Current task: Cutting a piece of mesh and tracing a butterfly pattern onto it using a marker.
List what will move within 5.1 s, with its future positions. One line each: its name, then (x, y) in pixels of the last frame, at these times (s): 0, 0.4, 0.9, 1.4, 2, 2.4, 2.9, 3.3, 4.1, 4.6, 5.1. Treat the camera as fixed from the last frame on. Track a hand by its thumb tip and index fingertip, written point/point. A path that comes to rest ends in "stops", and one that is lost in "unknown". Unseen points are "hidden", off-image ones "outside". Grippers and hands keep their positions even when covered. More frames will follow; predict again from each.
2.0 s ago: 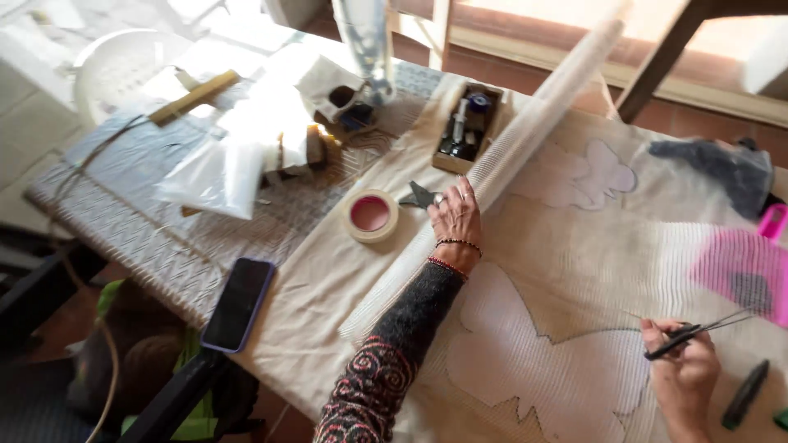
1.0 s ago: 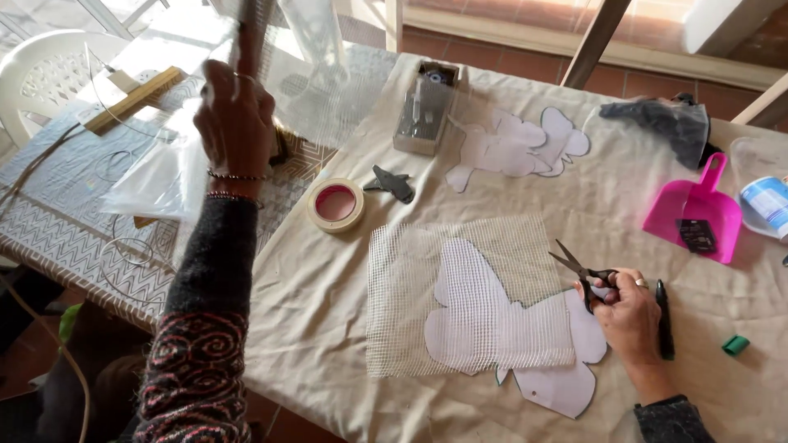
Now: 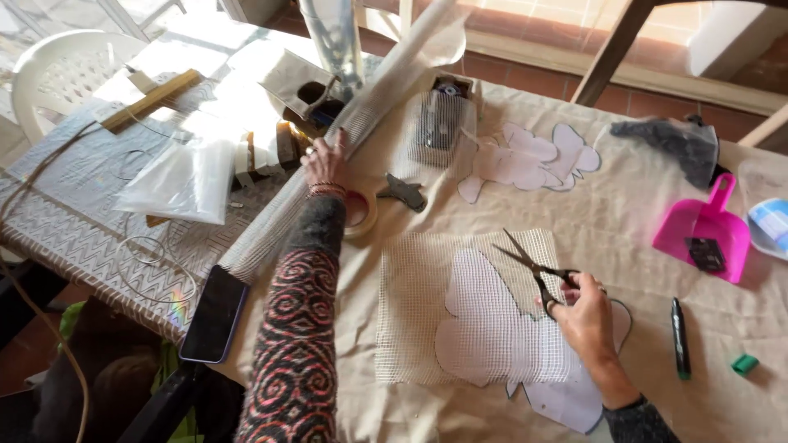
roll of white mesh: (339, 138) (373, 179) stops
rectangular piece of white mesh: (470, 308) (545, 316) (556, 334) (546, 328) (534, 313) (530, 316) (533, 326) (530, 323) (545, 321) stops
black-handled scissors: (537, 269) (676, 300) (649, 328) (639, 327) (652, 300) (645, 307) (659, 313) (779, 375) (769, 376) stops
left hand: (335, 154)/(336, 127) (419, 210)/(408, 180) (508, 320)/(463, 262) (502, 306)/(468, 271) (489, 282)/(466, 248) (480, 279)/(459, 246) (581, 399)/(601, 365) (585, 409)/(603, 373) (486, 390)/(511, 388) (459, 429)/(474, 422) (458, 429)/(492, 423)
right hand: (537, 299)/(566, 282) (635, 321)/(661, 315) (649, 352)/(685, 352) (653, 354)/(688, 352) (647, 337)/(685, 326) (644, 339)/(689, 336) (655, 349)/(712, 342) (774, 431)/outside (622, 411)/(626, 375) (619, 412)/(624, 376) (614, 417)/(618, 379)

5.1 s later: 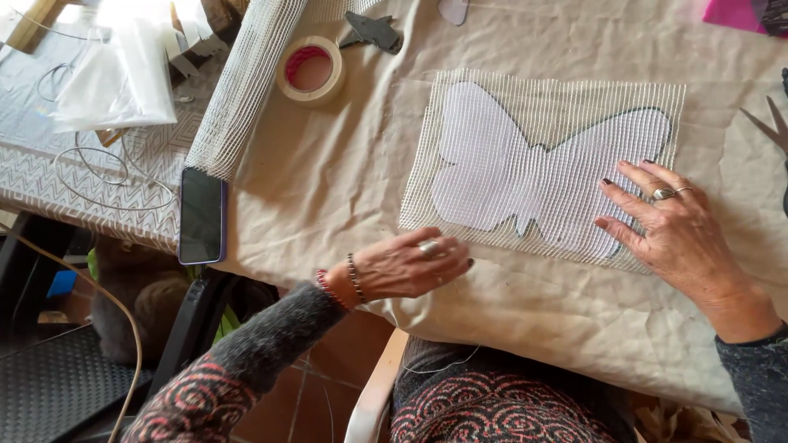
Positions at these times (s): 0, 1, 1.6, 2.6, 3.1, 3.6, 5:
rectangular piece of white mesh: (544, 170) (538, 167) (501, 180) (501, 180) (501, 180) (501, 180) (525, 199)
black marker with green end: (784, 84) (784, 84) (784, 84) (784, 84) (784, 84) (784, 84) outside
loose white mesh strand: (456, 358) hidden hidden hidden hidden outside hidden
left hand: (433, 268)/(465, 255) (226, 157)/(226, 164) unknown
right hand: (599, 226)/(604, 187) (599, 218)/(605, 180) (591, 216)/(603, 179) (597, 211)/(608, 174) (578, 216)/(589, 181) (579, 205)/(578, 190) outside

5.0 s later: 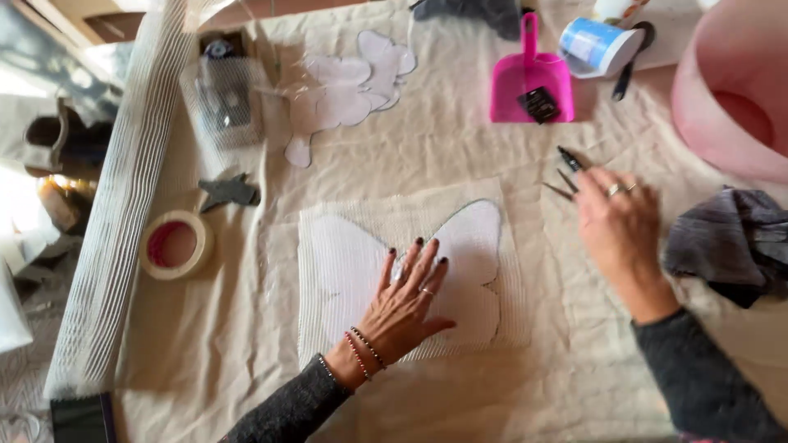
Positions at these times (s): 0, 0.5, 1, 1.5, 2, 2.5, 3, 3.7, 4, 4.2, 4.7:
rectangular piece of white mesh: (412, 273) (420, 261) (422, 260) (420, 269) (423, 275) (419, 281) (415, 274) stops
black marker with green end: (576, 166) (613, 142) (558, 211) (514, 224) (512, 228) (495, 192) (464, 210) (451, 219) stops
left hand: (454, 319)/(441, 255) (448, 333)/(442, 265) (443, 335)/(438, 267) (443, 334)/(434, 271) (444, 345)/(442, 276) (438, 349)/(437, 276) (442, 318)/(435, 272) stops
right hand: (579, 197)/(579, 176) (612, 177)/(615, 174) (526, 223)/(535, 209) (485, 252)/(496, 227) (481, 259)/(488, 228) (489, 194)/(472, 183) (436, 214)/(440, 226) (415, 229)/(427, 236) stops

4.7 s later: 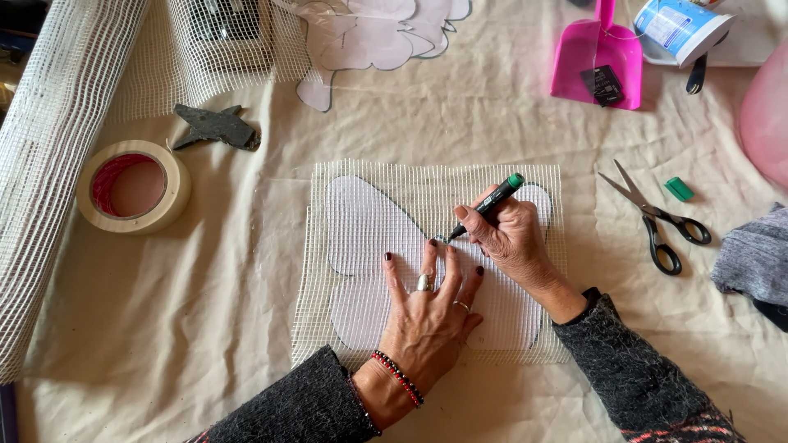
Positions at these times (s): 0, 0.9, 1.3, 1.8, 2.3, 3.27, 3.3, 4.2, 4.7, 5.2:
black marker with green end: (485, 207) (514, 185) (529, 176) (548, 172) (542, 167) (570, 169) (570, 168) (594, 177) (593, 193) (598, 203)
left hand: (479, 317)/(475, 266) (479, 316)/(476, 265) (482, 316)/(477, 266) (481, 319)/(481, 257) (493, 267)/(492, 178) (487, 268)/(494, 198) stops
right hand: (460, 211)/(469, 222) (492, 181)/(495, 199) (506, 172)/(507, 189) (525, 165)/(524, 181) (523, 164)/(524, 182) (550, 157)/(548, 174) (551, 157)/(549, 174) (572, 166)/(569, 182) (571, 183)/(573, 193) (576, 192)/(577, 203)

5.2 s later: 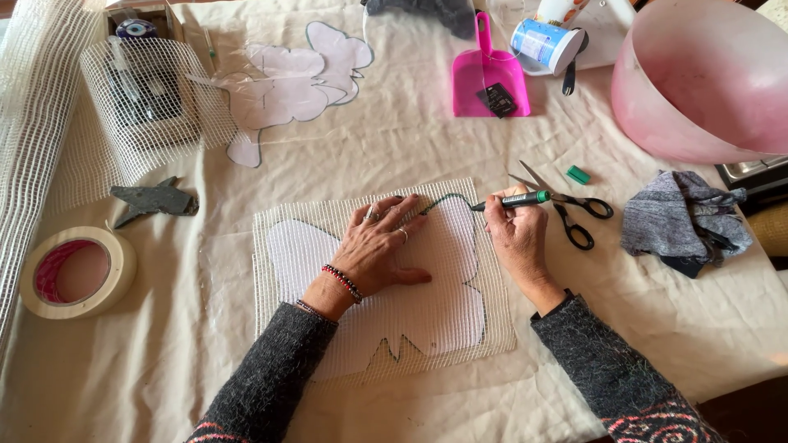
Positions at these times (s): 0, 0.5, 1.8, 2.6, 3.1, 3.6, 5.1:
black marker with green end: (510, 202) (515, 208) (515, 230) (518, 244) (514, 252) stops
left hand: (426, 280)/(423, 216) (426, 280)/(425, 216) (429, 280)/(425, 216) (428, 281)/(425, 218) (428, 280)/(425, 218) (429, 280)/(425, 216) (443, 305)/(423, 215)
right hand: (488, 196)/(493, 206) (495, 202)/(501, 215) (495, 225)/(504, 239) (498, 239)/(505, 252) (492, 247)/(504, 259) (488, 255)/(501, 266) (491, 253)/(503, 270)

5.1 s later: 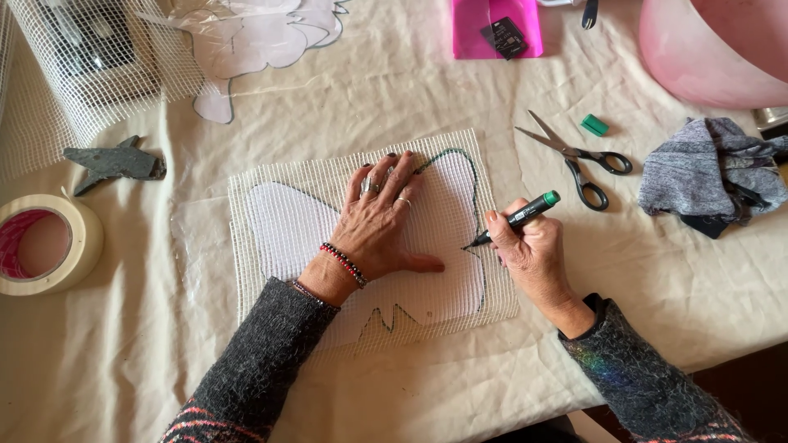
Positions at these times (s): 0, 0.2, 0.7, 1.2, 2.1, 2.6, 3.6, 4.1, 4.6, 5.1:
black marker with green end: (512, 220) (517, 219) (523, 227) (512, 233) (526, 250) (533, 263) (533, 303) (534, 322) (530, 342) (525, 353)
right hand: (489, 216)/(500, 234) (495, 213)/(506, 231) (502, 217)/(504, 230) (483, 230)/(493, 245) (496, 246)/(505, 255) (503, 255)/(509, 262) (501, 281)/(509, 281) (502, 301)/(509, 297) (499, 319)/(505, 315) (494, 331)/(497, 324)

